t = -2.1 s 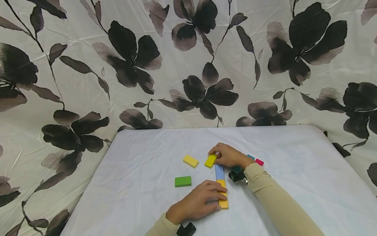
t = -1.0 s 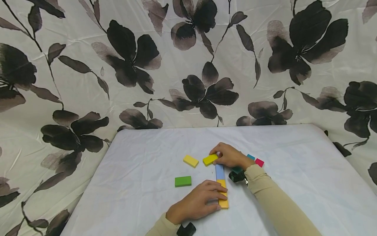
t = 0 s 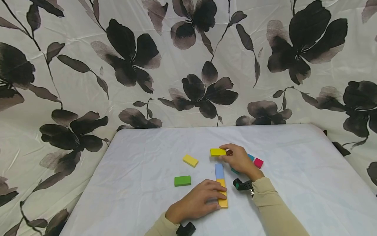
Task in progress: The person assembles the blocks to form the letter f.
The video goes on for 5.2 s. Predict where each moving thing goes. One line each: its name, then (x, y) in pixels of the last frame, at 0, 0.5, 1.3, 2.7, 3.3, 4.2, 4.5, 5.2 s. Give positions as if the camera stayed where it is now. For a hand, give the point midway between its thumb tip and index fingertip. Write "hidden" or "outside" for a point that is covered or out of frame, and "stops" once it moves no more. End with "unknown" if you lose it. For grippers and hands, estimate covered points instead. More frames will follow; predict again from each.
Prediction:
bright yellow rectangular block: (218, 152) (223, 154) (228, 157) (234, 161) (232, 160) (231, 163) stops
right hand: (214, 152) (218, 154) (224, 156) (230, 161) (228, 160) (227, 162) stops

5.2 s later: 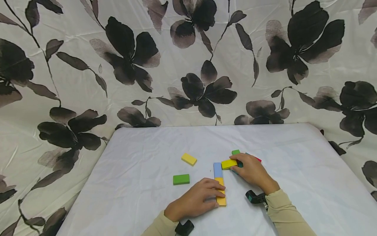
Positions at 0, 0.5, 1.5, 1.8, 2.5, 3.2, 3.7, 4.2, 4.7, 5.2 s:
right hand: (225, 162) (224, 163) (225, 164) (225, 165) (225, 165) (224, 163) (222, 167) (217, 175) (213, 183) (212, 188)

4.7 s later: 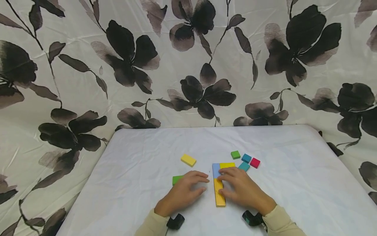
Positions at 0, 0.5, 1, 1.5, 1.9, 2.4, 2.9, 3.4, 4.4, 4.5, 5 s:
green rectangular block: (177, 179) (177, 179) (177, 179) (177, 179) (181, 180) (180, 181) (182, 180) (185, 179) (193, 177) (193, 176) (195, 173)
left hand: (202, 184) (179, 171) (171, 171) (175, 177) (176, 179) (176, 180) (178, 178) (181, 177) (187, 175) (188, 174) (190, 171)

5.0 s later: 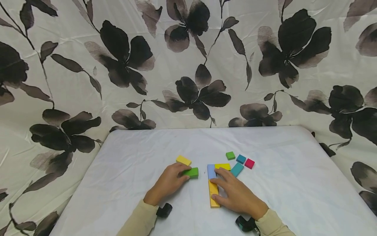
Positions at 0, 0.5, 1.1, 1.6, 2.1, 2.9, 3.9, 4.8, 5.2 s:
green rectangular block: (190, 174) (193, 172) (196, 169) (199, 170) stops
left hand: (185, 172) (188, 171) (191, 168) (194, 168) (194, 169) (195, 168) (194, 168) (181, 162) (176, 159)

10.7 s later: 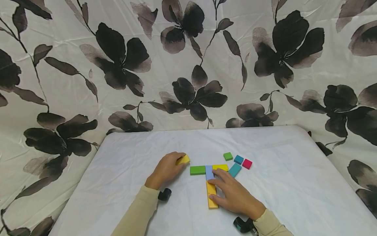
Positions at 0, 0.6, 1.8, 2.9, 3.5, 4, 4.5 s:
pale yellow rectangular block: (183, 160) (184, 158) (189, 158) (194, 159) (197, 159) (199, 158) (201, 157)
left hand: (180, 159) (183, 156) (189, 155) (192, 153) (193, 153) (194, 151) (196, 150)

